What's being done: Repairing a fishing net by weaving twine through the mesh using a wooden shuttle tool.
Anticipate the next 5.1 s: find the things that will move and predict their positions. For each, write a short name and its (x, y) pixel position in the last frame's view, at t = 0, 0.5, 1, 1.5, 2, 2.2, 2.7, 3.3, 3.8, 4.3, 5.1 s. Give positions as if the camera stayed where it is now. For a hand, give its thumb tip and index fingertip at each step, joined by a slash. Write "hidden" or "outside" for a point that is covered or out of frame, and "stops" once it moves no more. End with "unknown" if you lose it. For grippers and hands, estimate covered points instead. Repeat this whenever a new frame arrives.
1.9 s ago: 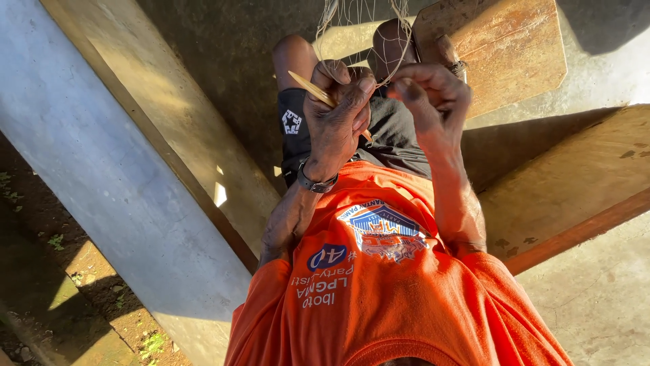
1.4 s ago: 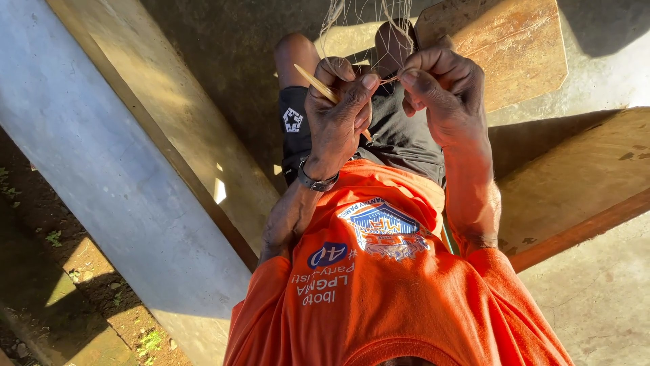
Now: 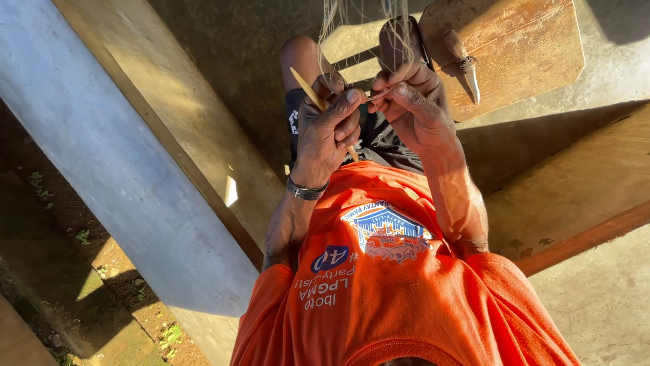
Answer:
wooden netting shuttle: (321, 108) (269, 136) (229, 279) (334, 95) (331, 101) (335, 101) (295, 74) (380, 73) (399, 246) (384, 261) (401, 81)
fishing net: (366, 36) (409, 39) (431, 15) (423, 26) (423, 35) (421, 36) (405, 33) (400, 14) outside outside outside
left hand: (353, 96)/(342, 92) (274, 148)/(288, 110) (250, 254)/(248, 244) (358, 90)/(379, 83) (361, 96)/(383, 85) (364, 96)/(381, 87) (377, 96)/(389, 89) (414, 153)/(426, 139) (406, 273)/(425, 270) (381, 260)/(399, 252) (426, 100)/(424, 74)
right hand: (396, 89)/(392, 79) (419, 91)/(411, 84) (455, 73)/(444, 57) (442, 83)/(429, 67) (439, 87)/(426, 71) (439, 88)/(426, 74) (419, 91)/(408, 84) (419, 86)/(409, 83) (495, 68)/(492, 57) (469, 80)/(495, 61) (415, 101)/(438, 95)

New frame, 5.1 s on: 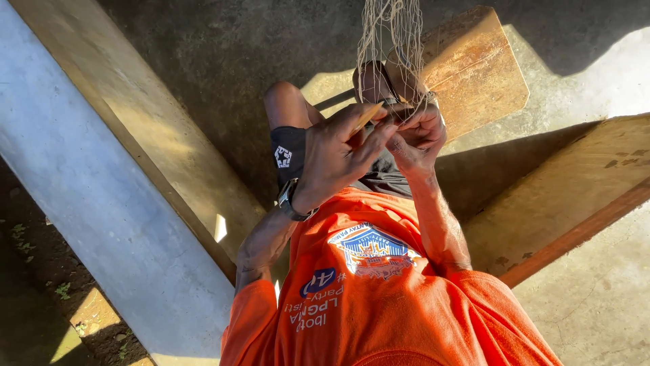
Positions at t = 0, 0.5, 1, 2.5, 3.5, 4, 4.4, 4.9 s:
wooden netting shuttle: (368, 115) (350, 125) (332, 140) (392, 131) hidden hidden hidden hidden
fishing net: (392, 46) (370, 56) (408, 46) (429, 25) (356, 22) (359, 24) (369, 29) (369, 37)
small knife with wooden handle: (429, 98) (429, 98) hidden (354, 107) (358, 110) (361, 113) (367, 113) (369, 111)
left hand: (390, 128)/(386, 108) (367, 127)/(371, 126) (333, 133)/(340, 128) (352, 108)/(365, 106) (353, 137)/(358, 127) (324, 143)/(352, 149) (343, 142)/(356, 134) (341, 135)/(365, 140)
right hand: (387, 133)/(405, 127) (400, 125)/(378, 105) (428, 104)/(422, 98) (444, 91)/(431, 88) (389, 118)/(373, 116) stops

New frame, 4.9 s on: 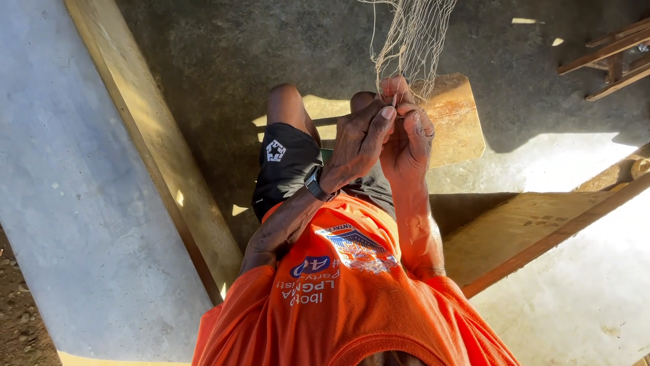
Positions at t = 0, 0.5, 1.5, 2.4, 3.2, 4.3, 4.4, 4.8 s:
fishing net: (414, 43) (418, 46) (413, 48) (416, 46) (417, 50) (451, 71) (446, 74) (441, 66)
small knife with wooden handle: (392, 107) (381, 177) (380, 174) (378, 154) (379, 152) hidden hidden hidden
left hand: (382, 108)/(391, 124) (392, 142)/(402, 171) (390, 135)/(404, 165) (372, 126)/(402, 143) (377, 120)/(400, 135) (365, 162)/(362, 168) (374, 181)/(363, 185) (426, 156)/(423, 159)
right hand: (412, 116)/(398, 112) (415, 113)/(402, 109) (410, 120)/(397, 115) (405, 119)/(391, 111) (408, 119)/(392, 112) (459, 104)/(449, 98) (457, 97)/(446, 92) (460, 108)/(447, 102)

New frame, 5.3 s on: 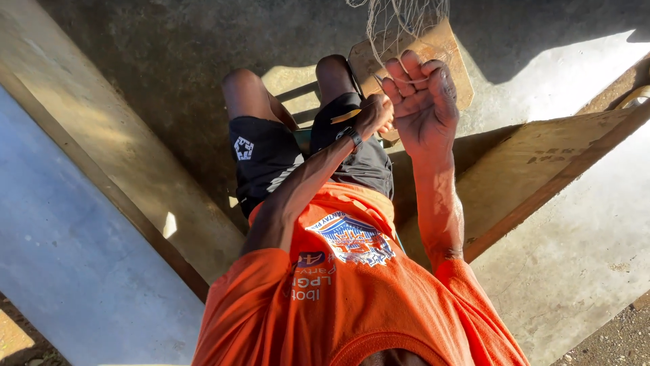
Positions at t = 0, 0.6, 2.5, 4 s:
wooden netting shuttle: (345, 116) (361, 121) hidden hidden
fishing net: (404, 25) (417, 45) outside (359, 36)
left hand: (394, 114)/(396, 124) (353, 129)/(359, 113) outside (411, 250)/(411, 238)
right hand: (436, 75)/(424, 71) (442, 76)/(435, 71) (398, 80)/(409, 73) (362, 115)/(373, 99)

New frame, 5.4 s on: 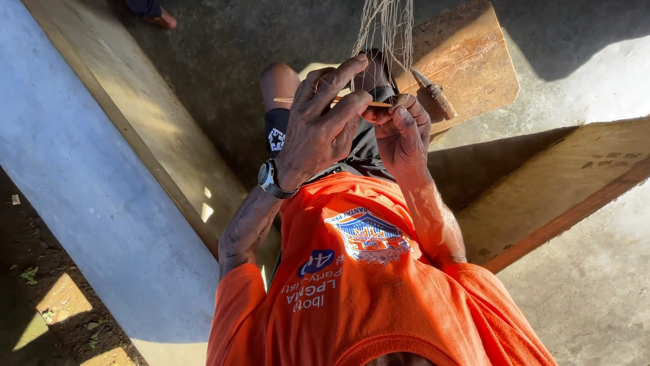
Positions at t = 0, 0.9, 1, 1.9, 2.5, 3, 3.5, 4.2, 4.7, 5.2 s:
wooden netting shuttle: (340, 102) (384, 197) (392, 193) (339, 120) (342, 110) (370, 112) (358, 126) (344, 141) (277, 111) (283, 108)
fishing net: (386, 37) (391, 47) (393, 48) (413, 37) (400, 40) (388, 42) (404, 40) (386, 13) (324, 0) (322, 14)
left hand: (352, 100)/(364, 102) (382, 201)/(391, 196) (387, 198)/(396, 193) (371, 122)/(383, 116) (377, 116)/(386, 107) (400, 126)/(409, 111) (388, 215)/(396, 212) (334, 120)/(343, 121) (254, 94)/(262, 87) (267, 92)/(275, 87)
right hand: (399, 112)/(392, 116) (399, 107)/(394, 103) (400, 107)/(395, 103) (421, 105)/(414, 104) (412, 109)/(406, 110) (400, 125)/(394, 122) (414, 109)/(408, 105) (406, 112)/(390, 108) (385, 65)/(373, 64) (352, 88)/(343, 77)

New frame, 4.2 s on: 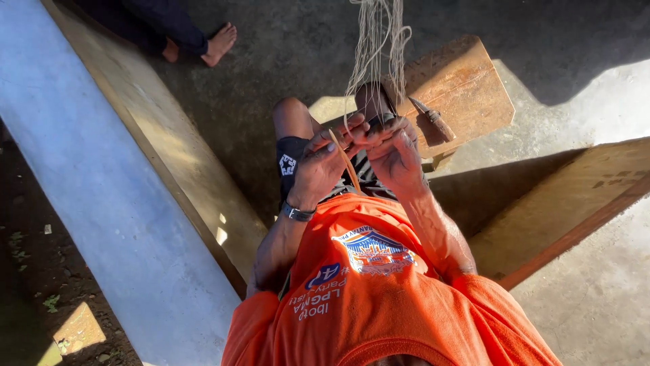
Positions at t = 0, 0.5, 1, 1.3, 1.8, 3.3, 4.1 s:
wooden netting shuttle: (345, 161) (286, 136) (290, 133) (288, 127) (276, 141) (319, 177) (343, 124)
fishing net: (378, 51) (325, 44) (323, 55) (330, 53) (370, 59) (362, 64) (364, 68)
left hand: (336, 142)/(344, 143) (265, 121)/(273, 116) (277, 119)/(284, 115) (274, 111)/(281, 105) (272, 131)/(281, 123) (371, 193)/(382, 191) (349, 130)/(345, 107)
right hand: (401, 134)/(387, 131) (381, 94)/(370, 94) (352, 115)/(344, 106) (370, 113)/(364, 111) (376, 125)/(376, 121) (377, 126)/(368, 108) (373, 132)/(363, 117)

